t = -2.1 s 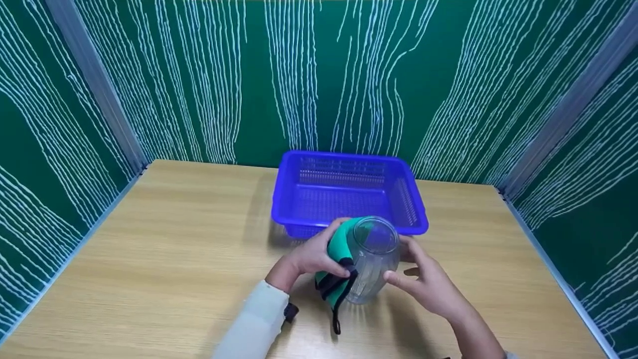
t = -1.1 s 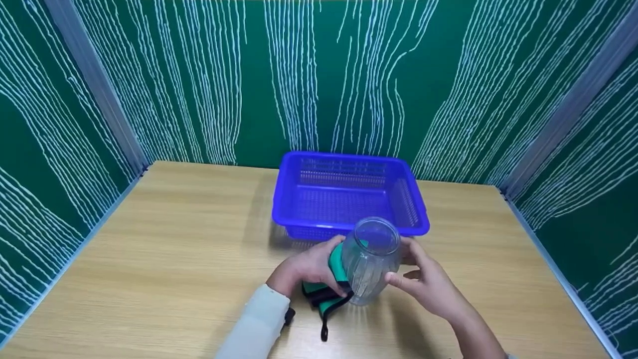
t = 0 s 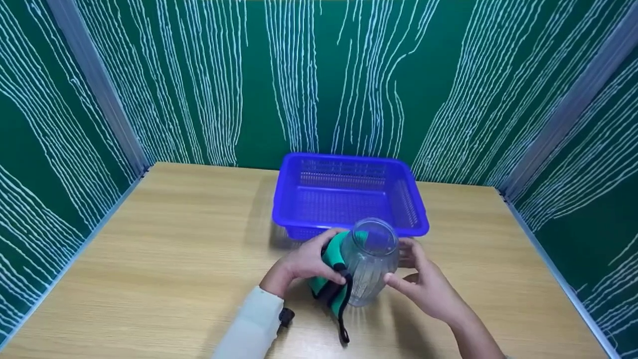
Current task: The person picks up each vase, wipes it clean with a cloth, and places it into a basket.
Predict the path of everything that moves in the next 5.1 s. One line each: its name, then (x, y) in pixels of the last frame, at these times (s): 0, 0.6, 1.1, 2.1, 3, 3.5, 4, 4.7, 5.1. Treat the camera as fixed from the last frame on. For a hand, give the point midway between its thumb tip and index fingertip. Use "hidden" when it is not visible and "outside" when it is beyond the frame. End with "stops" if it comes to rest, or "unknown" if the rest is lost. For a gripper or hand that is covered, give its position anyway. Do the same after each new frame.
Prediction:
green cloth with black trim: (334, 272) (341, 265) (343, 262) (340, 267) (331, 282) (331, 282) (337, 268) (343, 261) (345, 258)
left hand: (361, 255) (366, 244) (371, 238) (371, 248) (366, 269) (363, 265) (366, 249) (373, 239) (378, 235)

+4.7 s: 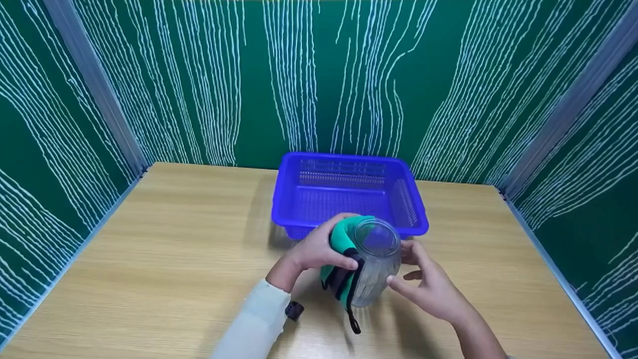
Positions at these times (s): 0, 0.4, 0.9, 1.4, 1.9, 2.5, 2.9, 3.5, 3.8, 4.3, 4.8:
green cloth with black trim: (343, 260) (345, 258) (344, 259) (341, 266) (335, 277) (333, 281) (335, 271) (343, 261) stops
left hand: (373, 238) (377, 235) (376, 237) (371, 248) (366, 261) (366, 266) (364, 254) (373, 240) stops

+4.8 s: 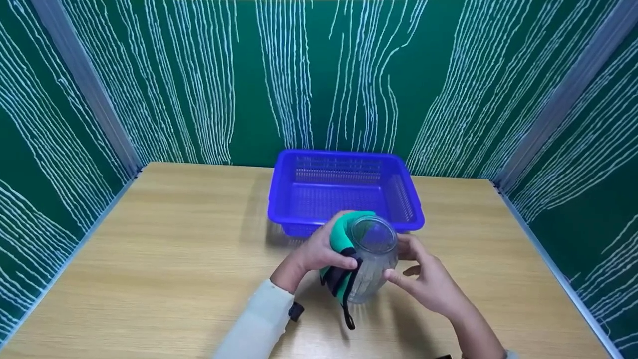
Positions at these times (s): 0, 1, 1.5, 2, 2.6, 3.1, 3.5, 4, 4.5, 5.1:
green cloth with black trim: (342, 257) (332, 272) (329, 278) (333, 268) (340, 257) (343, 253) (343, 252) (342, 253) (339, 260) (335, 268)
left hand: (374, 235) (365, 257) (363, 263) (364, 249) (370, 235) (375, 232) (377, 230) (375, 233) (371, 243) (366, 251)

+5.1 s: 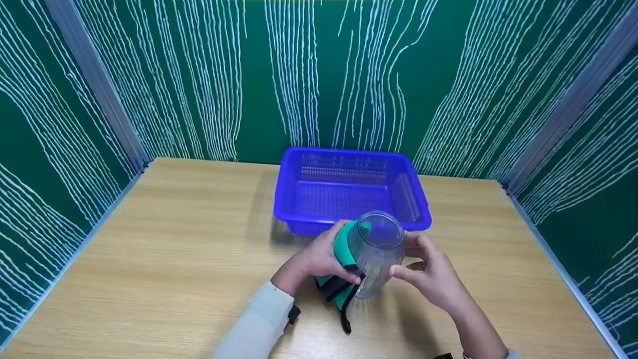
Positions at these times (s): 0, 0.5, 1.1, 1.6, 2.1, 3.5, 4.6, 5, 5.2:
green cloth with black trim: (340, 267) (335, 275) (333, 277) (333, 277) (329, 275) (341, 250) (344, 253) (339, 262) (336, 266)
left hand: (372, 250) (370, 260) (369, 264) (365, 268) (362, 262) (368, 224) (376, 230) (370, 239) (366, 246)

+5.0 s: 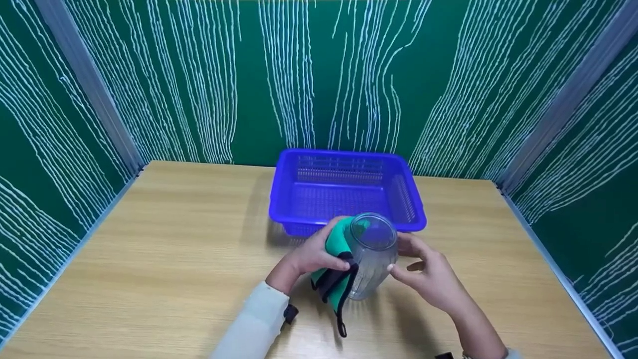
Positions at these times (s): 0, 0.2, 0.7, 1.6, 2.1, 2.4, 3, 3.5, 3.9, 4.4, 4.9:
green cloth with black trim: (335, 263) (332, 268) (326, 276) (324, 282) (323, 280) (326, 274) (336, 262) (339, 255) (340, 253) (342, 254) (338, 259)
left hand: (366, 240) (362, 247) (360, 260) (358, 268) (358, 263) (358, 254) (362, 241) (367, 231) (370, 230) (371, 231) (368, 236)

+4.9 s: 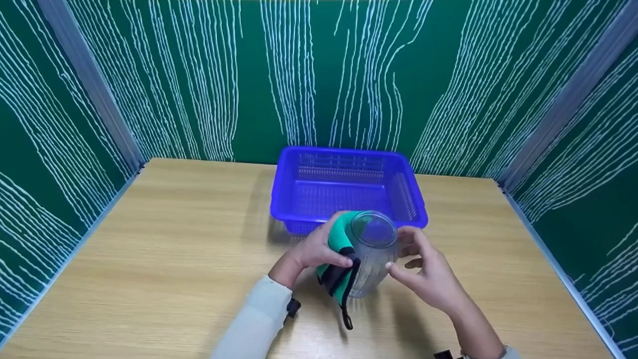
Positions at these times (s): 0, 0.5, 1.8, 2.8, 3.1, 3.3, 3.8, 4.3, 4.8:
green cloth with black trim: (339, 257) (336, 264) (326, 277) (335, 259) (336, 252) (338, 250) (341, 253) (339, 259) (332, 270)
left hand: (369, 235) (365, 247) (360, 262) (361, 238) (364, 230) (365, 228) (370, 231) (369, 240) (366, 253)

